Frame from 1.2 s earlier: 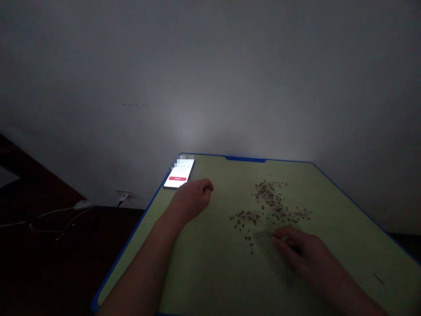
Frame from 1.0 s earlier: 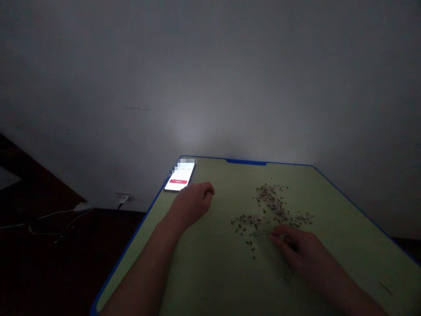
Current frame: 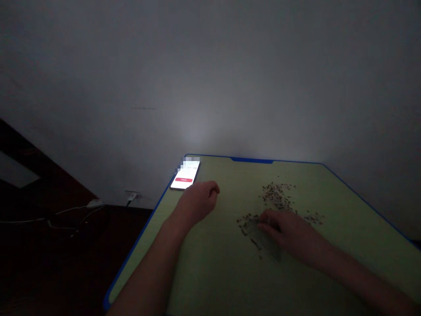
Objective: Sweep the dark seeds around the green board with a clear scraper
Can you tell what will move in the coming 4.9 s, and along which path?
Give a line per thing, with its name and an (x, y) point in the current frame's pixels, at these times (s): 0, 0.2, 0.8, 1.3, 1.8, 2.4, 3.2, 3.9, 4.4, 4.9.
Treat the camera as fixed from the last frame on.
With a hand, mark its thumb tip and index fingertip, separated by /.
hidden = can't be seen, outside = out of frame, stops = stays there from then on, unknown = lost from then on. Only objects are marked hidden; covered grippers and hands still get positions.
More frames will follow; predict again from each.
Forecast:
clear plastic protractor scraper: (263, 239) (259, 235) (245, 261) (235, 293) outside (234, 216) (326, 183) (314, 187) (275, 170) (245, 179)
pile of dark seeds: (276, 201) (276, 200) (280, 203) (284, 207) (284, 207) (288, 197) (288, 197) (288, 197) (288, 197) (276, 191)
right hand: (262, 224)/(262, 228) (257, 222)/(258, 226) (247, 246)/(248, 250) (238, 275)/(237, 279) (233, 310)/(233, 315) (239, 211)/(241, 212) (332, 179)/(330, 185) (319, 182)/(320, 188) (276, 167)/(277, 164) (245, 174)/(246, 175)

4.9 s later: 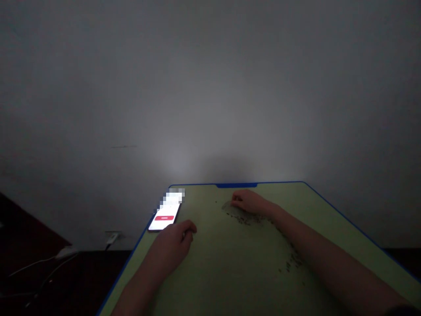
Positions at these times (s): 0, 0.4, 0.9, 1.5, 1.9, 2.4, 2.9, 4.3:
clear plastic protractor scraper: (233, 209) (226, 206) (208, 204) (247, 211) (248, 223) (250, 230) (282, 304) (259, 278)
pile of dark seeds: (263, 221) (260, 221) (286, 230) stops
left hand: (188, 232)/(196, 233) (186, 228)/(193, 228) (181, 226)/(189, 225) (186, 229)/(193, 227) (186, 229)/(193, 229) (189, 231)/(196, 231) stops
right hand: (232, 203)/(234, 204) (227, 202)/(229, 206) (210, 198)/(207, 201) (251, 208)/(244, 201) (251, 219)/(246, 217) (253, 229)/(247, 224) (291, 302)/(279, 288) (264, 270)/(256, 261)

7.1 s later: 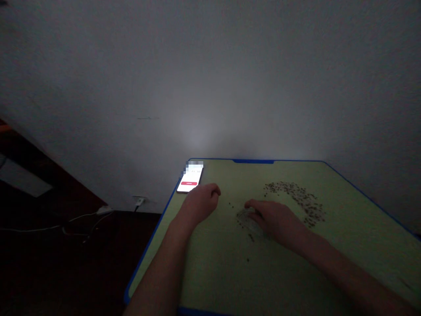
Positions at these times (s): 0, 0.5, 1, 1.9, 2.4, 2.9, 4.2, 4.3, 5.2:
clear plastic protractor scraper: (250, 221) (240, 253) (228, 298) (220, 299) (223, 298) (247, 211) (314, 181) (314, 181) (266, 181)
pile of dark seeds: (301, 196) (300, 197) (300, 198) (300, 194) (300, 194) (300, 194) (300, 194) (300, 194) (277, 192)
right hand: (252, 213)/(246, 209) (244, 243)/(235, 241) (233, 285)/(223, 286) (223, 289)/(215, 292) (223, 289)/(213, 285) (251, 207)/(247, 203) (319, 176)/(313, 176) (318, 177)/(313, 176) (268, 174)/(266, 174)

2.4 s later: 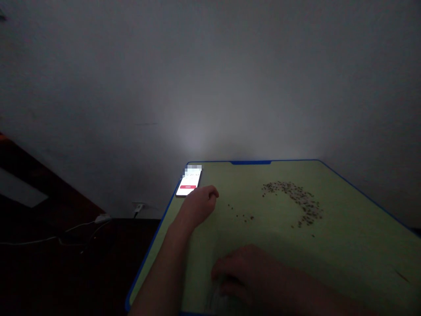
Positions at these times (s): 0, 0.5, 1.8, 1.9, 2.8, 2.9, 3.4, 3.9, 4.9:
clear plastic protractor scraper: (225, 300) (246, 212) (311, 180) (311, 180) (264, 181) (255, 182) (268, 176) (260, 177) (221, 187)
pile of dark seeds: (299, 196) (299, 196) (299, 196) (299, 196) (276, 192) (269, 192) (260, 200) (260, 200) (249, 200)
left hand: (212, 196)/(218, 198) (211, 196)/(217, 199) (213, 194)/(215, 199) (213, 194)/(216, 199) (209, 196)/(214, 199) (209, 196)/(214, 200) (205, 194)/(211, 196) (191, 182)/(196, 181) (185, 182)/(191, 181)
right hand: (224, 291)/(214, 288) (250, 208)/(246, 204) (315, 175)/(310, 174) (315, 175)/(310, 175) (266, 174)/(264, 175) (257, 176)/(255, 176) (269, 173)/(268, 174) (261, 173)/(262, 176) (218, 182)/(219, 183)

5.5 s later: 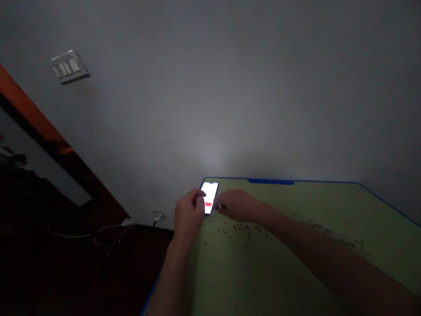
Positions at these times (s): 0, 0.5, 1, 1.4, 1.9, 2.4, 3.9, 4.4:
clear plastic protractor scraper: (218, 212) (220, 233) (216, 249) (246, 220) (247, 234) (242, 236) (246, 239) (240, 239)
pile of dark seeds: (270, 233) (294, 227) (294, 230) (290, 237) (307, 228) (314, 231) stops
right hand: (220, 210)/(217, 210) (224, 229)/(225, 233) (225, 242)/(222, 247) (248, 216)/(244, 216) (252, 230)/(247, 231) (246, 231)/(241, 232) (250, 234)/(247, 235) (244, 233)/(239, 232)

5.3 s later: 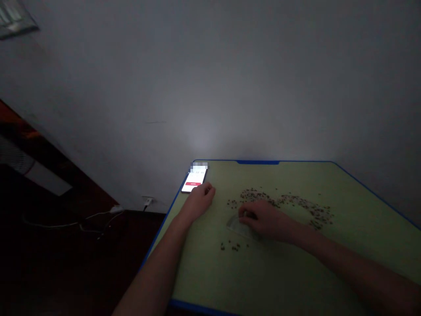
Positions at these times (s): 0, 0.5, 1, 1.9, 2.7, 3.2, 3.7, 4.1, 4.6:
clear plastic protractor scraper: (241, 226) (231, 249) (227, 300) (225, 293) (298, 259) (338, 213) (272, 193) (273, 187) (383, 199)
pile of dark seeds: (286, 201) (282, 202) (281, 203) (281, 199) (281, 199) (281, 199) (262, 197) (249, 205) (249, 205)
right hand: (241, 221)/(240, 222) (232, 242)/(231, 243) (230, 287)/(231, 290) (228, 292)/(224, 295) (309, 258)/(298, 255) (345, 207)/(338, 206) (273, 185)/(270, 185) (277, 183)/(275, 184) (380, 190)/(382, 197)

